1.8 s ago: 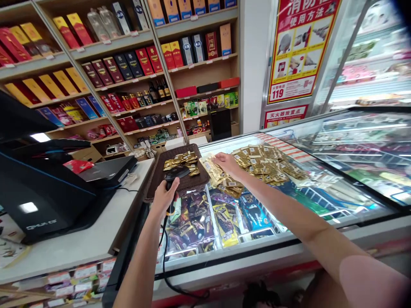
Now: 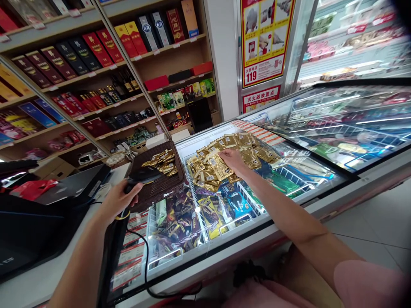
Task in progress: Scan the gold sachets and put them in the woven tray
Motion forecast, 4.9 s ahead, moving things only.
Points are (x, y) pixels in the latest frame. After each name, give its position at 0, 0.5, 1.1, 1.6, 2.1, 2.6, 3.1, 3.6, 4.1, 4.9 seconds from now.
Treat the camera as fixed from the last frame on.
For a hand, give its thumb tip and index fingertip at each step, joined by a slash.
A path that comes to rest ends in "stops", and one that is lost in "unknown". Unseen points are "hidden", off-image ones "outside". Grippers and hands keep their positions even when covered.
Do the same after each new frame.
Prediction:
black handheld barcode scanner: (139, 180) (184, 174) (109, 135) (148, 155) (134, 165) (136, 162) (142, 163) (171, 159) (172, 157) (177, 161)
gold sachet strip: (220, 165) (217, 166) (220, 166) (215, 153) hidden hidden hidden hidden hidden hidden
gold sachet strip: hidden hidden hidden hidden hidden (162, 168) (179, 165) (209, 158) stops
left hand: (149, 187)/(142, 192) (187, 184)/(181, 186) (119, 148)/(116, 152) (154, 156)/(156, 161) (142, 163)/(140, 172) (143, 161)/(143, 170) (150, 160)/(149, 168) (176, 162)/(174, 166) (175, 162)/(174, 164) (181, 167)/(178, 169)
right hand: (218, 153)/(219, 158) (215, 155)/(217, 161) (219, 154)/(220, 160) (216, 144)/(217, 144) (164, 162)/(166, 157) (162, 177)/(162, 173) (183, 168)/(180, 163) (213, 156)/(213, 154) stops

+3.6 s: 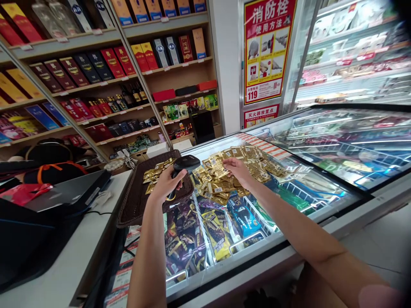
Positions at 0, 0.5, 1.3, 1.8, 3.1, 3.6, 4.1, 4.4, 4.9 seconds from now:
black handheld barcode scanner: (182, 166) (183, 164) (188, 168) (174, 167) (111, 186) (118, 183) (128, 176) (149, 171) (175, 171)
gold sachet strip: (218, 168) (219, 165) (220, 165) (237, 159) hidden hidden hidden hidden hidden
gold sachet strip: hidden hidden hidden hidden hidden (161, 181) (168, 169) (201, 167) (213, 166)
left hand: (188, 170)/(184, 174) (188, 170)/(184, 172) (193, 175)/(188, 177) (182, 170)/(176, 176) (121, 182)/(122, 192) (125, 181)/(128, 189) (136, 176)/(135, 185) (156, 174)/(152, 184) (177, 172)/(175, 182)
right hand: (223, 165)/(223, 164) (224, 165)/(224, 164) (224, 165)/(225, 164) (242, 161)/(242, 156) (154, 184)/(159, 175) (157, 191)/(164, 179) (169, 166)/(170, 167) (199, 153)/(202, 156) (207, 152)/(209, 155)

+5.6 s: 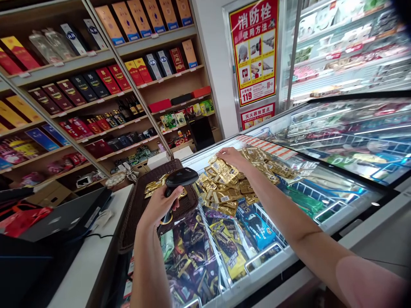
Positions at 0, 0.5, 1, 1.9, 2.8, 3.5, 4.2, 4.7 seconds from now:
black handheld barcode scanner: (177, 181) (140, 194) (117, 209) (148, 186) (165, 180) (153, 185) (117, 208) (120, 208)
gold sachet strip: hidden hidden (160, 211) (199, 169) (207, 166) (208, 170) hidden hidden
left hand: (185, 186)/(178, 196) (151, 195)/(148, 204) (129, 203)/(132, 212) (157, 189)/(153, 198) (172, 184)/(168, 194) (159, 188)/(156, 200) (127, 204)/(128, 210) (129, 203)/(132, 209)
right hand: (217, 155)/(218, 157) (222, 162)/(225, 159) (157, 229)/(158, 206) (203, 171)/(204, 168) (210, 168)/(211, 164) (211, 173)/(214, 170) (180, 187)/(181, 187) unknown

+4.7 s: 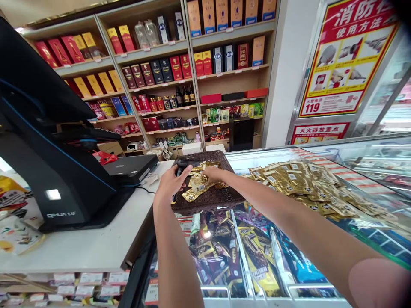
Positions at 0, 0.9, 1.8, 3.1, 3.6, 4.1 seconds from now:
black handheld barcode scanner: (183, 168) (224, 158) (235, 160) (183, 166) (179, 164) (195, 155)
gold sachet strip: (193, 192) (193, 192) (193, 192) (193, 192) (190, 194) (246, 169)
left hand: (194, 166)/(189, 173) (232, 163)/(220, 172) (245, 164)/(230, 172) (194, 163)/(188, 173) (188, 163)/(183, 174) (203, 158)/(196, 167)

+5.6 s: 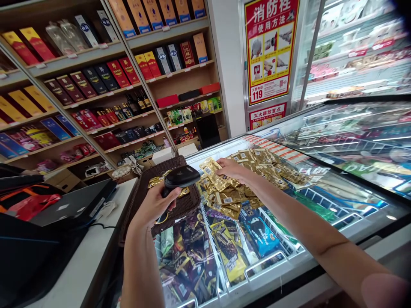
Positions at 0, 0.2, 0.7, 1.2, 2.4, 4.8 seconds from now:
black handheld barcode scanner: (177, 180) (178, 180) (170, 180) (135, 193) (118, 200) (117, 200)
gold sachet strip: (212, 170) (212, 170) (230, 158) hidden hidden hidden
gold sachet strip: hidden hidden hidden hidden (177, 192) (218, 181)
left hand: (182, 188)/(176, 195) (183, 188)/(176, 197) (176, 186)/(170, 196) (145, 196)/(141, 204) (128, 197)/(129, 206) (130, 197)/(127, 208)
right hand: (216, 174)/(213, 168) (215, 174)/(212, 168) (234, 162)/(235, 150) (238, 166)/(237, 161) (174, 189)/(169, 195) (225, 170)/(222, 168)

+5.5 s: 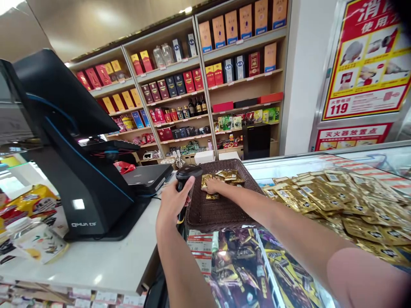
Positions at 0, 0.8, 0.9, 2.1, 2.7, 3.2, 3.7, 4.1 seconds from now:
black handheld barcode scanner: (185, 177) (195, 173) (195, 171) (255, 165) (245, 168) (211, 172) (203, 172) (218, 169)
gold sachet strip: (207, 181) (221, 208) (222, 204) (328, 163) (328, 169) hidden hidden hidden
gold sachet strip: hidden hidden hidden hidden hidden (242, 171) (228, 174) (243, 185)
left hand: (195, 176)/(190, 187) (204, 173)/(197, 185) (204, 173)/(197, 184) (266, 172)/(249, 184) (259, 177)/(242, 185) (225, 176)/(214, 184) (216, 173)/(208, 184) (231, 172)/(221, 183)
right hand: (201, 190)/(205, 183) (215, 207)/(214, 196) (214, 199)/(216, 190) (294, 167)/(291, 165) (320, 171)/(323, 169) (280, 173)/(281, 173) (223, 183)/(223, 176) (249, 181)/(246, 184)

